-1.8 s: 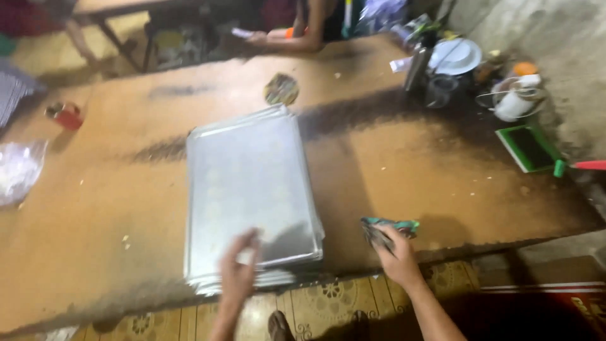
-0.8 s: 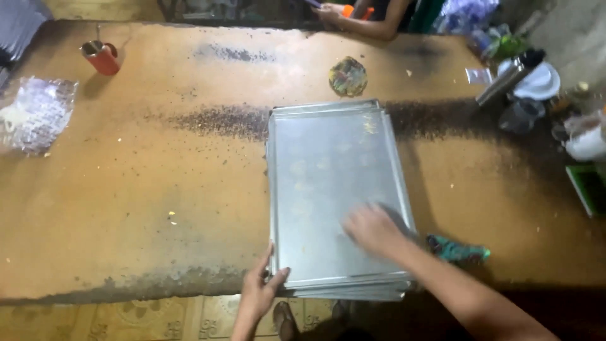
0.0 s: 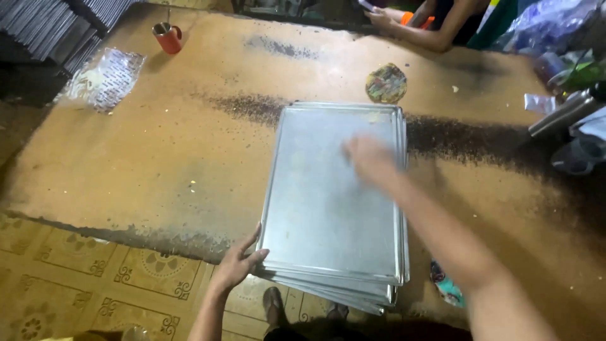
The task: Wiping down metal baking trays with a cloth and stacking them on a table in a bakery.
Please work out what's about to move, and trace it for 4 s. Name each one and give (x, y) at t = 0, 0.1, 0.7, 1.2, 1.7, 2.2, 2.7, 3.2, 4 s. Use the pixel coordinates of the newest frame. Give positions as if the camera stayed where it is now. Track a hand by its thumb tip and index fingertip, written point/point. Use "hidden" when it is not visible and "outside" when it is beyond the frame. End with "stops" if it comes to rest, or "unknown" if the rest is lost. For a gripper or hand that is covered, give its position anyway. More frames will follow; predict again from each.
colorful cloth rag: (447, 286) (447, 286) (447, 286) (447, 286) (447, 286) (447, 286) (474, 247) (301, 194) (286, 221)
small dark metal scraper: (325, 236) (322, 242) (284, 217) (303, 149) (361, 194) (413, 233) stops
metal baking tray: (331, 192) (331, 192) (331, 192) (331, 192) (331, 170) (360, 102) (335, 192) (339, 190) (333, 189)
left hand: (267, 251)/(260, 223) (267, 252)/(262, 221) (256, 247)/(253, 220) (261, 253)/(257, 225) (265, 198)/(271, 200) (341, 106)/(341, 101) (258, 210)/(258, 203) (250, 235)/(252, 220) (260, 197)/(248, 185)
right hand: (359, 159)/(352, 159) (349, 241)/(342, 249) (291, 223)/(288, 223) (306, 148)/(301, 151) (422, 164)/(413, 157) (424, 242)/(444, 228) (484, 252)/(488, 263) (287, 213)/(285, 195) (283, 241)/(292, 232)

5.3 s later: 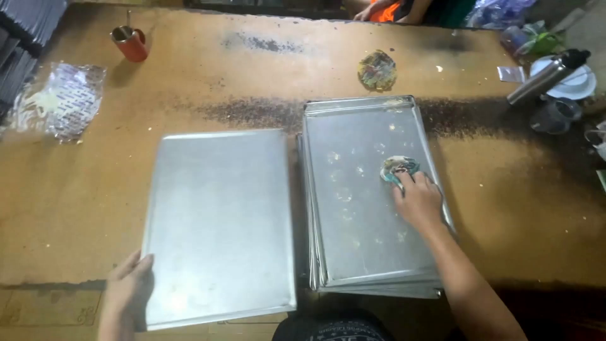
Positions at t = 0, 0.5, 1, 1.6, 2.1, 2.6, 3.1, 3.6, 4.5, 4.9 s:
colorful cloth rag: (401, 171) (466, 182) (499, 201) (486, 218) stops
small dark metal scraper: (441, 216) (441, 216) (441, 216) (453, 206) (414, 261) (394, 215) (381, 122) (357, 151) (423, 129) (435, 109)
metal baking tray: (374, 194) (374, 194) (376, 192) (374, 192) (374, 192) (362, 182) (373, 187) (366, 189) (371, 194) (389, 131)
left hand: (150, 257)/(143, 252) (214, 224)/(200, 213) (335, 175)/(307, 162) (346, 244)/(312, 217) (320, 252)/(305, 225) (320, 249)/(302, 225) (320, 251)/(306, 227) (308, 253)/(297, 227) (319, 251)/(308, 250) (397, 157)/(400, 119)
right hand: (398, 188)/(399, 176) (464, 178)/(465, 174) (491, 208)/(500, 202) (456, 213)/(460, 207) (441, 276)/(412, 255) (402, 219)/(395, 210) (396, 129)/(385, 126) (372, 160)/(361, 158) (435, 141)/(418, 132) (423, 117)/(419, 101)

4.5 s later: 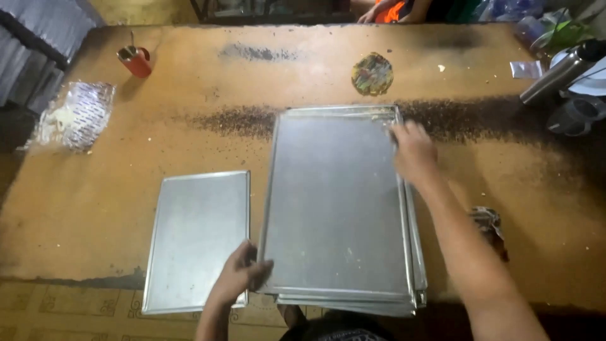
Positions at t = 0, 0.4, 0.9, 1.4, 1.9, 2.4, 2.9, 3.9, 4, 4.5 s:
small dark metal scraper: (393, 135) (377, 118) (293, 264) (303, 273) (344, 148) (407, 166) (347, 147) (340, 262) (357, 226) (310, 168)
metal baking tray: (336, 204) (334, 141) (171, 223) (195, 230) (195, 230) (195, 230) (195, 230) hidden hidden hidden
metal baking tray: hidden (344, 198) (344, 198) (344, 198) (344, 198) (343, 202) (307, 152) (193, 234) stops
left hand: (271, 262)/(260, 260) (303, 174)/(309, 133) (100, 270)/(100, 244) (143, 264)/(126, 256) (284, 244)/(272, 232) (282, 245)/(270, 229) (261, 176)/(261, 140) (214, 248)/(212, 234) (238, 237)/(233, 220) (283, 249)/(271, 230)
right hand: (407, 147)/(390, 138) (369, 125)/(360, 110) (311, 267)/(296, 265) (322, 276)/(301, 269) (351, 151)/(344, 154) (419, 177)/(404, 157) (348, 150)/(336, 135) (347, 269)/(343, 261) (365, 224)/(356, 216) (314, 167)/(313, 167)

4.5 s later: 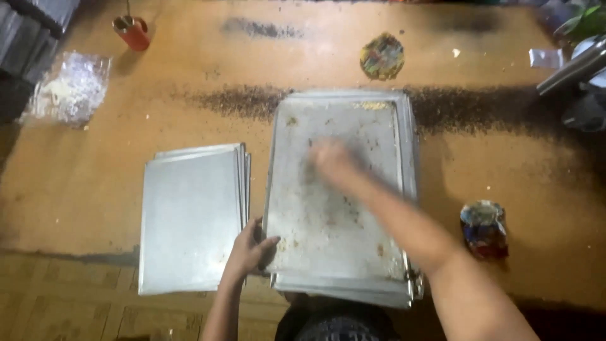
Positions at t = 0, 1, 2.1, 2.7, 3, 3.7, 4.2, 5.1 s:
colorful cloth rag: (484, 228) (484, 228) (484, 228) (484, 228) (484, 228) (484, 228) (481, 222) (280, 99)
small dark metal scraper: (311, 159) (357, 215) (370, 165) (340, 118) (373, 164) (401, 211) (418, 238) hidden
stained metal baking tray: (336, 189) (169, 209) (187, 224) stops
metal baking tray: hidden (344, 181) (344, 181) (344, 181) (344, 179) (320, 102) (306, 110) (333, 190)
left hand: (281, 241)/(269, 221) (94, 245)/(96, 228) (281, 241)/(273, 205) (283, 218)/(272, 205) (279, 215)/(274, 210) (304, 94)/(322, 49) (255, 110)/(262, 83) (275, 247)/(261, 224)
right hand: (315, 158)/(314, 157) (365, 227)/(352, 212) (378, 163)/(374, 161) (346, 120)/(342, 118) (381, 169)/(377, 163) (434, 224)/(434, 205) (472, 236)/(480, 230) (279, 113)/(284, 104)

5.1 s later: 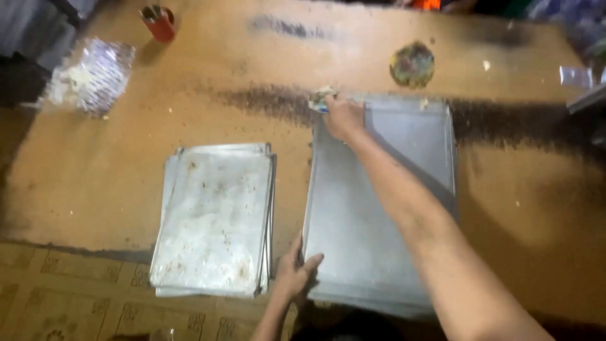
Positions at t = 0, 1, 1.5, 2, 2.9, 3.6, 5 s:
colorful cloth rag: (324, 100) (457, 158) (426, 126) (376, 151) (339, 142) (439, 241) (506, 250)
metal baking tray: (379, 199) (387, 205) (384, 207) (295, 205) (227, 220) stops
stained metal baking tray: (392, 193) (392, 193) (392, 193) (392, 193) (392, 193) (392, 193) (416, 93)
left hand: (321, 255)/(302, 230) (346, 201)/(311, 192) (342, 204)/(310, 193) (229, 205)/(224, 200) (318, 247)/(307, 226) (367, 206)/(328, 179) (468, 89)/(464, 57)
right hand: (324, 115)/(330, 106) (459, 172)/(465, 165) (428, 133)/(429, 126) (376, 167)/(374, 151) (333, 121)/(329, 130) (440, 262)/(446, 251) (492, 261)/(507, 245)

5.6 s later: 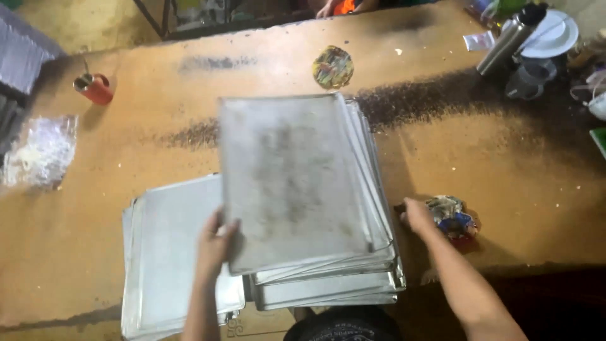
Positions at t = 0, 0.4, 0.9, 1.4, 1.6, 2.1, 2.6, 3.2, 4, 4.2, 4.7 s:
small dark metal scraper: (401, 213) (324, 248) (264, 251) (274, 218) (279, 204) (290, 167) (303, 209) (387, 215) (309, 215) (306, 193) (265, 220)
stained metal baking tray: (292, 180) (302, 191) (303, 193) (303, 193) (305, 200) (208, 184) (176, 249) stops
metal baking tray: (316, 197) (316, 197) (316, 197) (316, 197) (316, 197) (316, 197) (316, 197) (319, 193) (303, 197) stops
left hand: (236, 221)/(226, 207) (254, 254)/(239, 236) (252, 255)/(240, 238) (254, 256)/(241, 238) (256, 260)/(239, 246) (144, 233)/(135, 207) (111, 302)/(104, 291) (270, 176)/(253, 165) (252, 261)/(242, 242) (253, 261)/(245, 242) (245, 266)/(244, 246)
right hand: (405, 217)/(406, 210) (318, 269)/(321, 244) (278, 251)/(274, 254) (280, 173)/(270, 173) (335, 127)/(326, 116) (311, 169)/(289, 162) (319, 212)/(309, 205) (396, 226)/(381, 210) (313, 217)/(318, 221) (324, 196)/(315, 192) (278, 219)/(266, 219)

